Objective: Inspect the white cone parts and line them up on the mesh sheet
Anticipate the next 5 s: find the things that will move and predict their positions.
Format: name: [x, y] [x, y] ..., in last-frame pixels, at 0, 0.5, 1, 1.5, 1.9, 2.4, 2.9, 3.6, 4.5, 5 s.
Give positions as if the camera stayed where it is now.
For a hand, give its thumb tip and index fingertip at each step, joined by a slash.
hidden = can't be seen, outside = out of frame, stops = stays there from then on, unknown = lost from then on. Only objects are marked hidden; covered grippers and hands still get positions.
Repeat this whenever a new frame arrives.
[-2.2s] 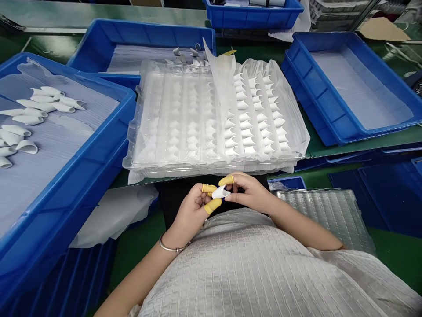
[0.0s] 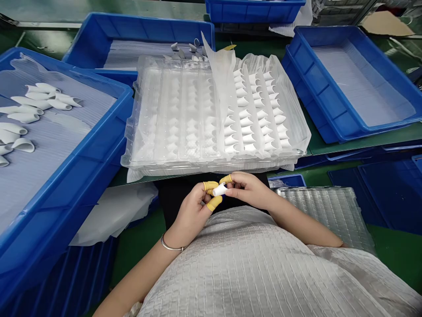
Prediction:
left hand: [218, 197]/[216, 189] [217, 196]/[211, 198] [218, 195]/[213, 193] [217, 195]/[213, 191] [217, 195]/[213, 192] [217, 195]/[212, 192] [218, 196]/[213, 192] [217, 196]/[214, 196] [220, 197]/[215, 195] [211, 187]/[212, 195]
right hand: [223, 192]/[221, 188] [223, 179]/[225, 185] [221, 190]/[219, 185] [223, 186]/[224, 191] [224, 190]/[221, 185] [224, 196]/[218, 184] [222, 192]/[220, 190] [221, 188]/[224, 189] stops

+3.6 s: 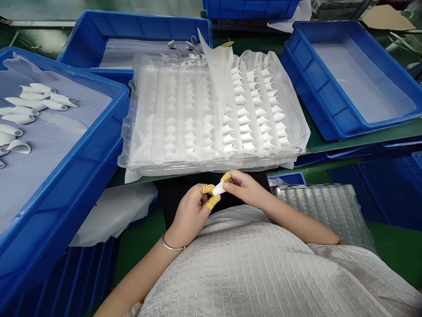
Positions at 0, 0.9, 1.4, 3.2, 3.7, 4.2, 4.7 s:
left hand: [216, 195]/[213, 195] [219, 197]/[214, 194] [210, 186]/[211, 195] unknown
right hand: [220, 187]/[223, 188] [219, 188]/[224, 193] [221, 186]/[221, 189] [216, 182]/[221, 191] [213, 191]/[222, 195] [216, 184]/[221, 193] [221, 196]/[219, 186]

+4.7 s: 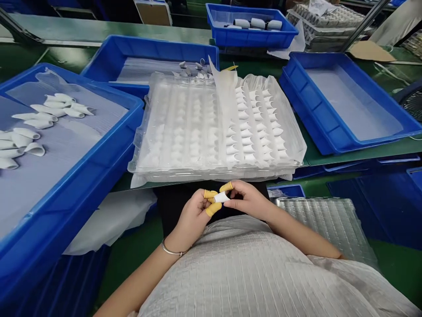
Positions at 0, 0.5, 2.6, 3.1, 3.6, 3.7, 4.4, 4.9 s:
white plastic cone part: [222, 197] [221, 198] [227, 95] hidden hidden hidden hidden hidden
white plastic cone part: hidden hidden hidden [203, 203] [207, 199] [207, 201] [219, 195] [223, 202]
right hand: [223, 204]/[221, 194] [221, 203]/[221, 196] [230, 95]/[230, 98] [234, 93]/[233, 97] [211, 204]/[216, 200] [207, 209]/[214, 205] [223, 197]/[227, 199] [219, 195]/[231, 200]

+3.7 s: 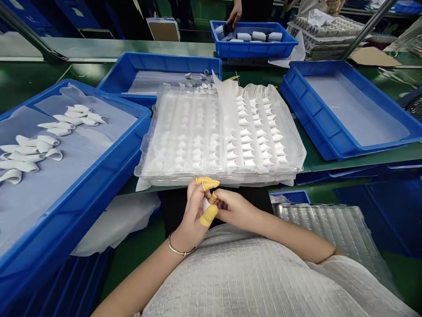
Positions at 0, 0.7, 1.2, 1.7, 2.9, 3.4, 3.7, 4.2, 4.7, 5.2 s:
white plastic cone part: [206, 205] [219, 200] [223, 207] [223, 204] stops
left hand: [212, 205]/[216, 185] [224, 208]/[222, 195] [225, 212]/[218, 211] [224, 210]/[217, 211] [224, 210]/[225, 200] [221, 210]/[220, 208] stops
right hand: [207, 213]/[214, 209] [223, 202]/[226, 203] [218, 200]/[230, 205] [223, 199]/[226, 198] [226, 200]/[227, 201] [223, 210]/[225, 203] stops

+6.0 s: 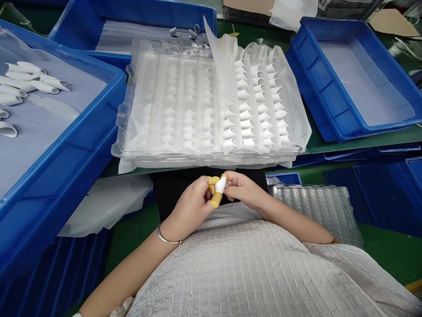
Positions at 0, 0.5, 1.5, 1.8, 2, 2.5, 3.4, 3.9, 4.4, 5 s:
left hand: [219, 193]/[219, 189] [220, 192]/[220, 189] [219, 191]/[214, 194] [218, 191]/[214, 189] [220, 192]/[220, 180] [219, 194]/[216, 190] [219, 195]/[215, 190] [220, 194]/[217, 188] [220, 194]/[218, 187] [222, 195]/[221, 190]
right hand: [223, 193]/[223, 188] [221, 185]/[219, 183] [218, 179]/[222, 186] [226, 174]/[227, 180] [227, 179]/[230, 184] [219, 189]/[224, 185] [223, 192]/[223, 186] [223, 192]/[223, 187] [225, 192]/[223, 186] [225, 171]/[221, 180]

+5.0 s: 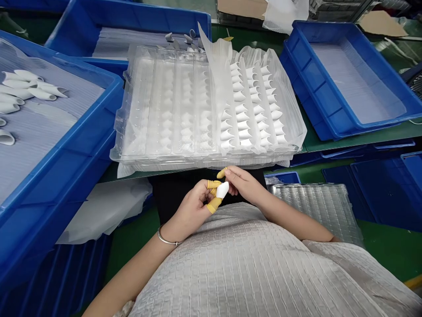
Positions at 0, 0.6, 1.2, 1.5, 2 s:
right hand: [223, 172]/[220, 181] [221, 196]/[217, 175] [221, 193]/[218, 181] [221, 188]/[220, 186] [222, 184]/[222, 191]

